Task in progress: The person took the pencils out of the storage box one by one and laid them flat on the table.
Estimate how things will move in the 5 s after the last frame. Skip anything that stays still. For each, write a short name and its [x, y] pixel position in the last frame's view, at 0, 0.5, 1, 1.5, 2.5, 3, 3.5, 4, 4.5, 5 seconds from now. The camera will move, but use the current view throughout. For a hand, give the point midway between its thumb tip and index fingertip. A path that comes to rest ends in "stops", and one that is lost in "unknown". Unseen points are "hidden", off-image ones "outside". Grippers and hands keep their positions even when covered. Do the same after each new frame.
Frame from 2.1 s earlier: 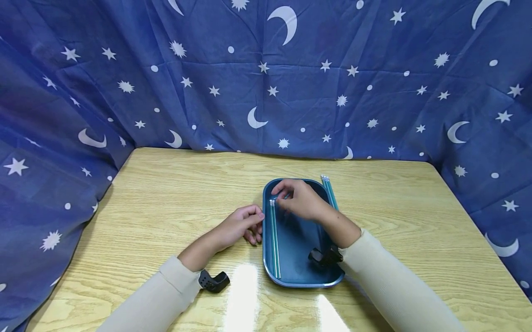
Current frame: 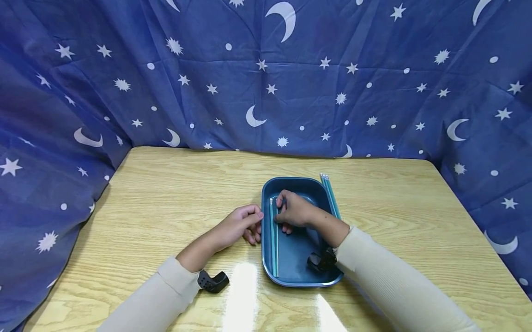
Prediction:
teal pencil with white eraser: [276, 237] [277, 236] [278, 237] [281, 240] [283, 239] [284, 238] [282, 232] [283, 224] [291, 217] [307, 209]
right hand: [274, 212] [273, 206] [273, 208] [273, 210] [273, 208] [273, 206] [275, 198] [280, 188] [288, 177] [301, 169]

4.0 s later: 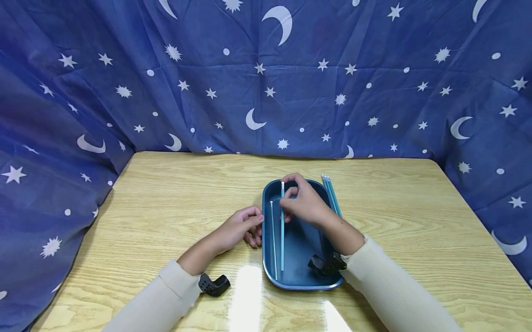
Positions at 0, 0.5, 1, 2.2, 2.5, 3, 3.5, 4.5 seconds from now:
teal pencil with white eraser: [283, 226] [291, 219] [306, 211] [342, 204] [346, 201] stops
right hand: [280, 190] [288, 179] [300, 171] [336, 171] [341, 171] [346, 174] [348, 179] [343, 182]

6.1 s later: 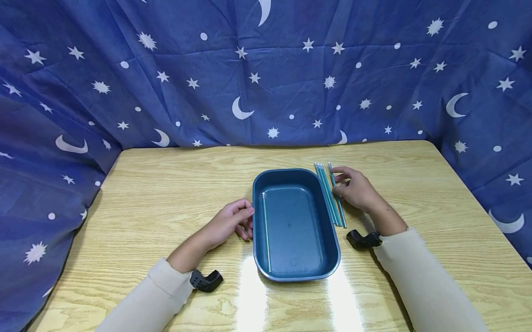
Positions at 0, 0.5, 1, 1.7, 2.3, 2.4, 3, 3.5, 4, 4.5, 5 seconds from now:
right hand: [332, 179] [330, 180] [329, 180] [330, 180] [331, 178] [331, 176] [329, 170] [327, 168] [326, 166] [324, 165] [321, 165]

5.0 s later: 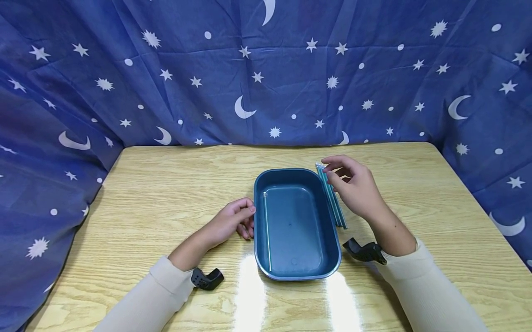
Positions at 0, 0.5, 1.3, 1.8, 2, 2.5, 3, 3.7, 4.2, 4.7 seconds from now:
right hand: [324, 165] [322, 167] [318, 172] [303, 168] [295, 165] [284, 161] [276, 164] [268, 171] [265, 177] [263, 182]

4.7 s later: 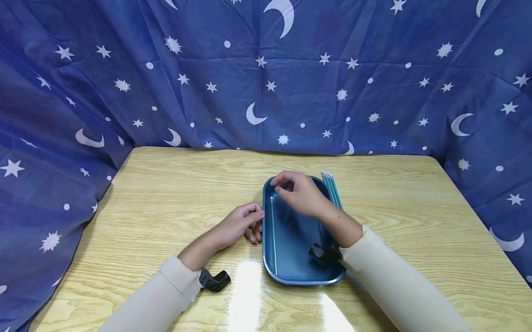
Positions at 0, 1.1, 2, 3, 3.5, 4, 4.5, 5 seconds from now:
teal pencil with white eraser: [274, 235] [274, 235] [274, 235] [274, 236] [278, 236] [281, 236] [284, 237] [285, 238]
right hand: [273, 186] [273, 199] [270, 205] [268, 208] stops

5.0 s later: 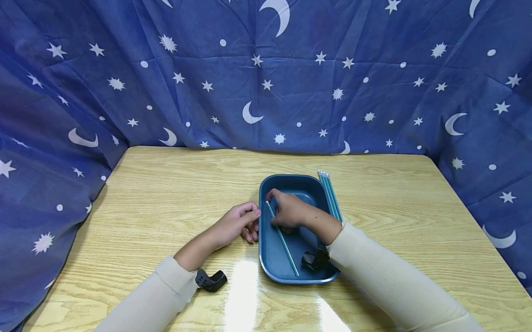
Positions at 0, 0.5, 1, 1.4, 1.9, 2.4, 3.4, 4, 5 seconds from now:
teal pencil with white eraser: [282, 237] [284, 239] [285, 236] [282, 232] [285, 229] [293, 226] [311, 221] [327, 210] [340, 199]
right hand: [267, 210] [265, 213] [266, 210] [267, 203] [270, 197] [278, 191] [297, 182] [313, 176] [334, 176]

